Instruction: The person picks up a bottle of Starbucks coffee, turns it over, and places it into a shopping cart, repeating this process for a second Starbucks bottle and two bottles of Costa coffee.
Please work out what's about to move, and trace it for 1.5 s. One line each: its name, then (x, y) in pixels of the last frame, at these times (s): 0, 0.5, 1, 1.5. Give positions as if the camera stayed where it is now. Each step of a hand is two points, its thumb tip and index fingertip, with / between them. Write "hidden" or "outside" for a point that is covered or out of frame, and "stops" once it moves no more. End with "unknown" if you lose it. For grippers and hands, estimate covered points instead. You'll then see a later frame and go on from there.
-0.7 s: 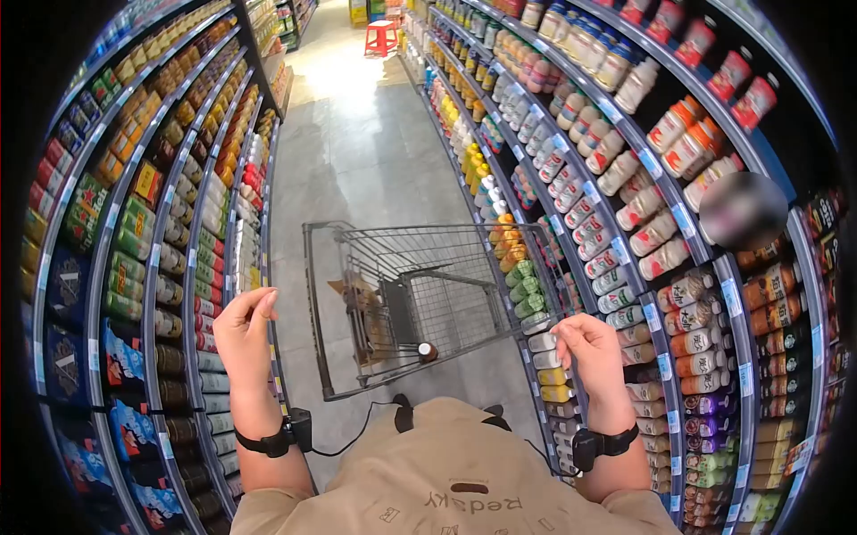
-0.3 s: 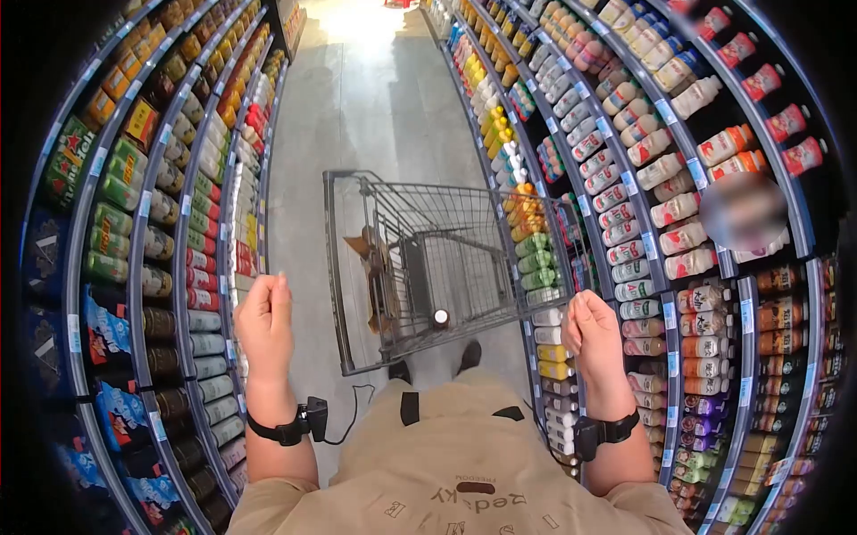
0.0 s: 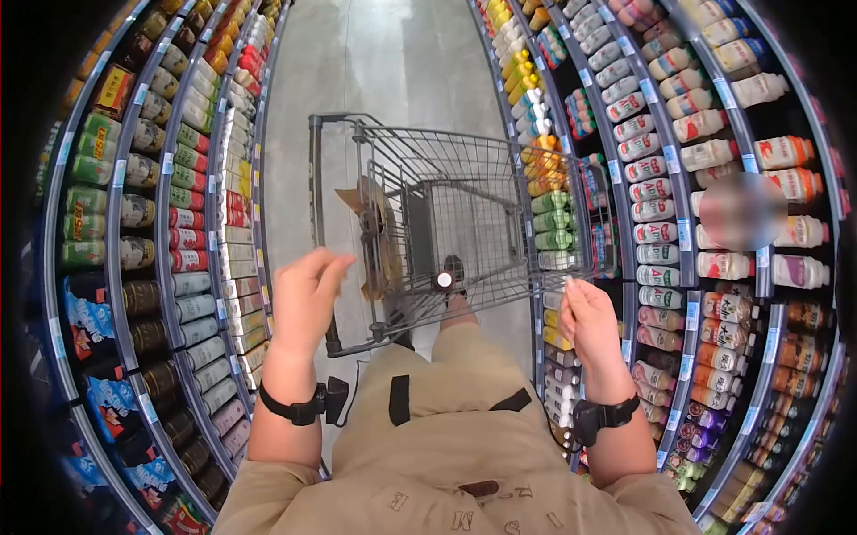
left hand: (347, 258)/(338, 276) (457, 243)/(443, 255) (459, 282)/(437, 280) (465, 269)/(450, 267)
right hand: (568, 279)/(565, 306) (493, 247)/(498, 257) (468, 270)/(468, 276) (456, 283)/(446, 262)

